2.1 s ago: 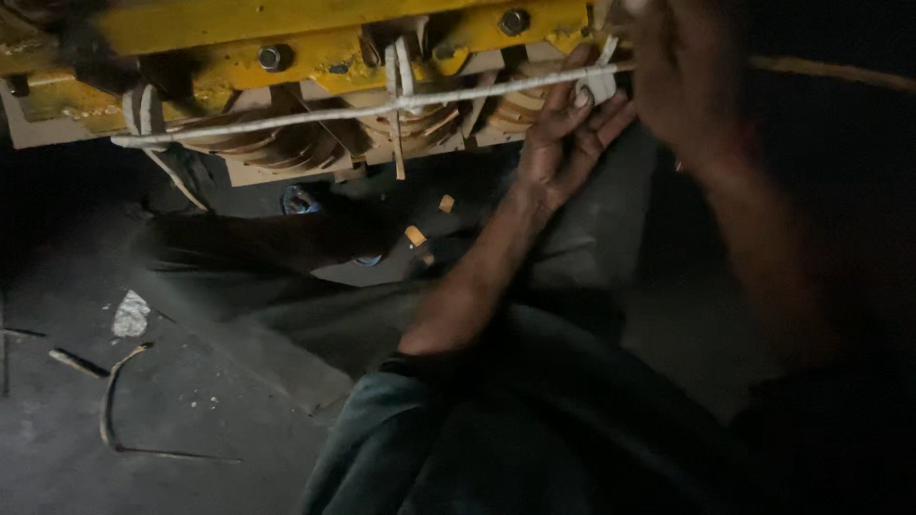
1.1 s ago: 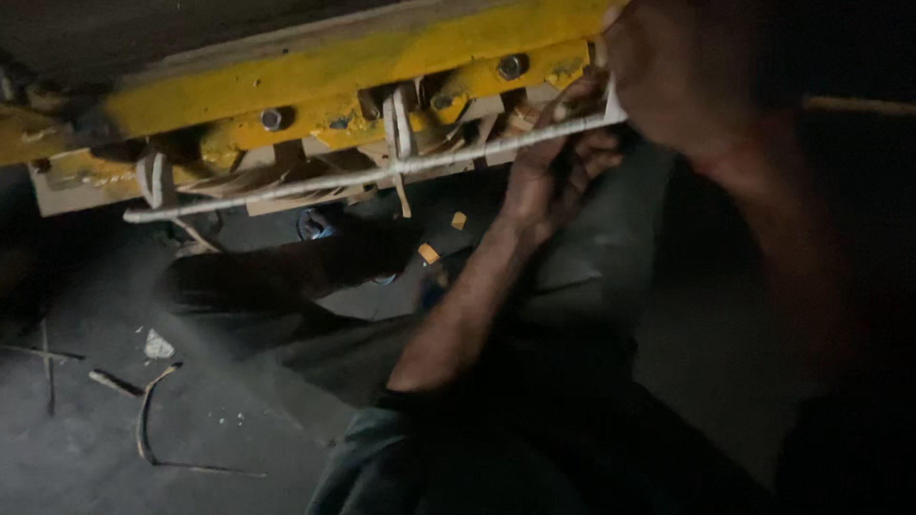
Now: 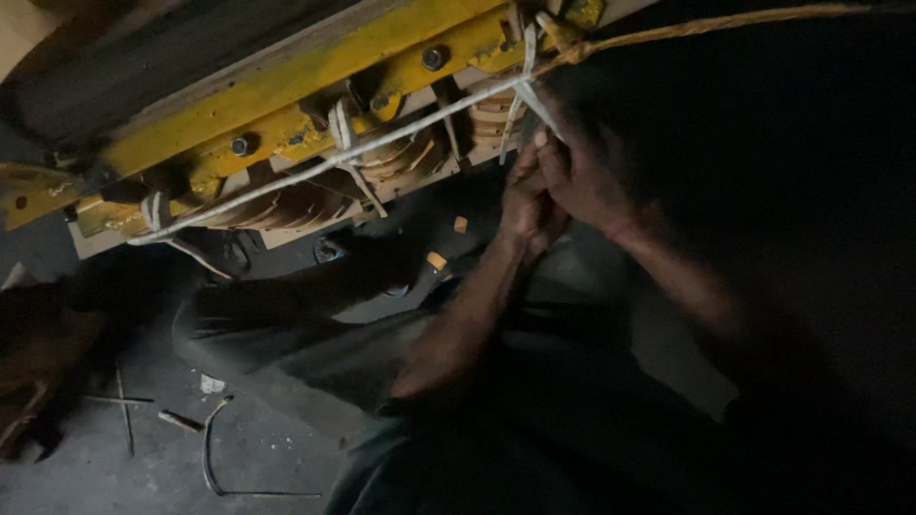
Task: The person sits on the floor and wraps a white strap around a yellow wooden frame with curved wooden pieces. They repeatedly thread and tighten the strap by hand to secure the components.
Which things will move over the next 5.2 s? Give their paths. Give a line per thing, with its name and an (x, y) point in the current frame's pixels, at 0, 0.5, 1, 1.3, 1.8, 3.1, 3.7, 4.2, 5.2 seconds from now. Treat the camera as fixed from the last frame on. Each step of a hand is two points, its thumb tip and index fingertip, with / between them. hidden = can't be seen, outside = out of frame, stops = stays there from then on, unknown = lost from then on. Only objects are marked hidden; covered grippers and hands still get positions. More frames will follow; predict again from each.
white cloth tape strap: (538, 103) (555, 86) (557, 83) (558, 81) (560, 78) hidden (533, 63) (548, 19) hidden
left hand: (550, 157)/(556, 121) (520, 153)/(526, 129) (507, 77)/(535, 44) (515, 76)/(529, 52) (558, 141)/(569, 111) (552, 40)/outside (525, 79)/(530, 43) (558, 108)/(565, 80) (535, 48)/(553, 28)
right hand: (537, 139)/(539, 88) (584, 109)/(575, 111) (529, 45)/(558, 69) (493, 46)/(512, 67) (550, 113)/(578, 59) (510, 0)/outside unknown

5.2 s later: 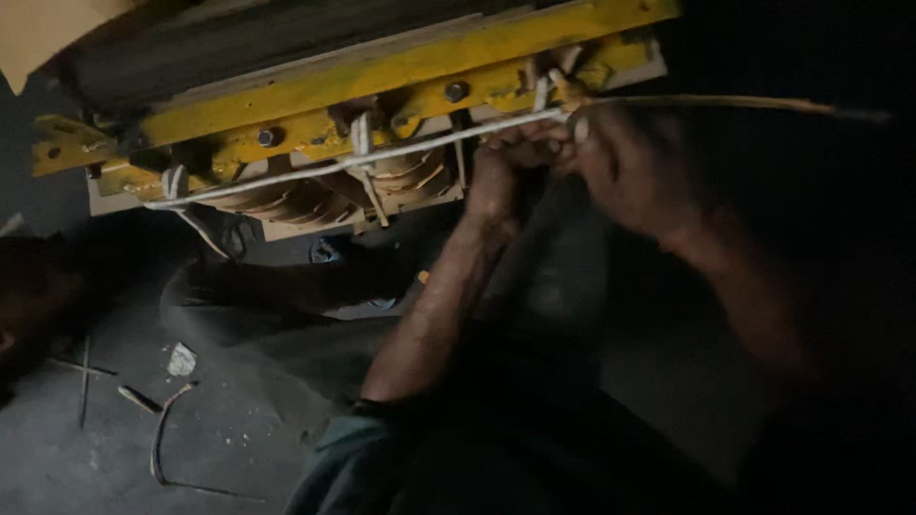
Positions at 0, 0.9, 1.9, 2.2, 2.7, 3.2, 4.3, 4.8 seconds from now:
white cloth tape strap: hidden hidden (568, 130) (552, 117) (562, 129) (542, 112) hidden hidden
left hand: (532, 133)/(551, 118) (541, 113)/(553, 82) (524, 181)/(541, 159) (537, 184)/(555, 174) (520, 112)/(527, 115) (515, 126)/(538, 118) (505, 154)/(513, 137) (512, 158)/(511, 133)
right hand: (587, 133)/(580, 122) (543, 113)/(571, 101) (559, 165)/(586, 125) (562, 168)/(563, 130) (581, 170)/(565, 143) (524, 72)/(547, 73) (482, 133)/(478, 128) (483, 140)/(489, 96)

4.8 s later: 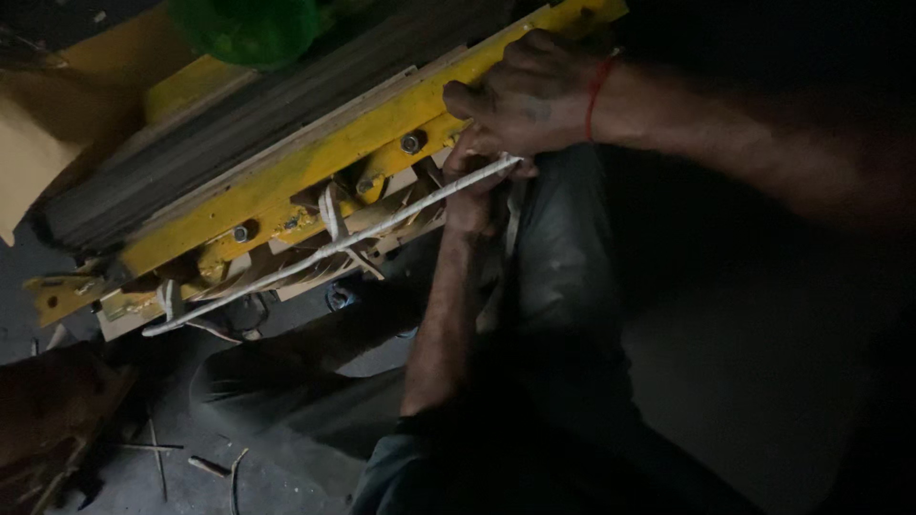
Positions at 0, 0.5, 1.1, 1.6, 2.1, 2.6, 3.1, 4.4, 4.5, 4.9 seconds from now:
white cloth tape strap: hidden (553, 141) (579, 67) (591, 55) (582, 101) hidden hidden hidden hidden (571, 134)
left hand: (511, 154)/(505, 126) (553, 167)/(551, 135) (577, 155)/(579, 127) (550, 69)/(559, 71) (562, 143)/(550, 91) (552, 85)/(540, 53) (591, 94)/(557, 30) (573, 95)/(561, 101) (571, 100)/(560, 104) (569, 122)/(563, 122)
right hand: (475, 147)/(472, 97) (585, 111)/(594, 74) (609, 106)/(595, 71) (627, 97)/(603, 73) (591, 68)/(611, 74) (549, 62)/(544, 58) (539, 94)/(551, 107) (590, 128)/(579, 100) (584, 124)/(575, 103) (579, 145)/(569, 136)

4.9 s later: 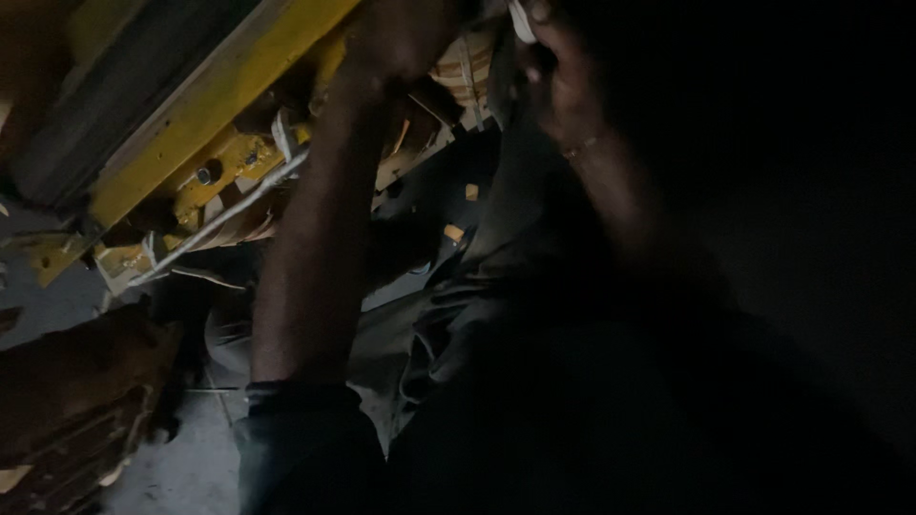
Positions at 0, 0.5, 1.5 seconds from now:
white cloth tape strap: (522, 21) (518, 56) (485, 10)
left hand: outside/(496, 3) outside (447, 46)/outside
right hand: (535, 35)/(521, 25) (558, 54)/(538, 56) outside/(481, 8)

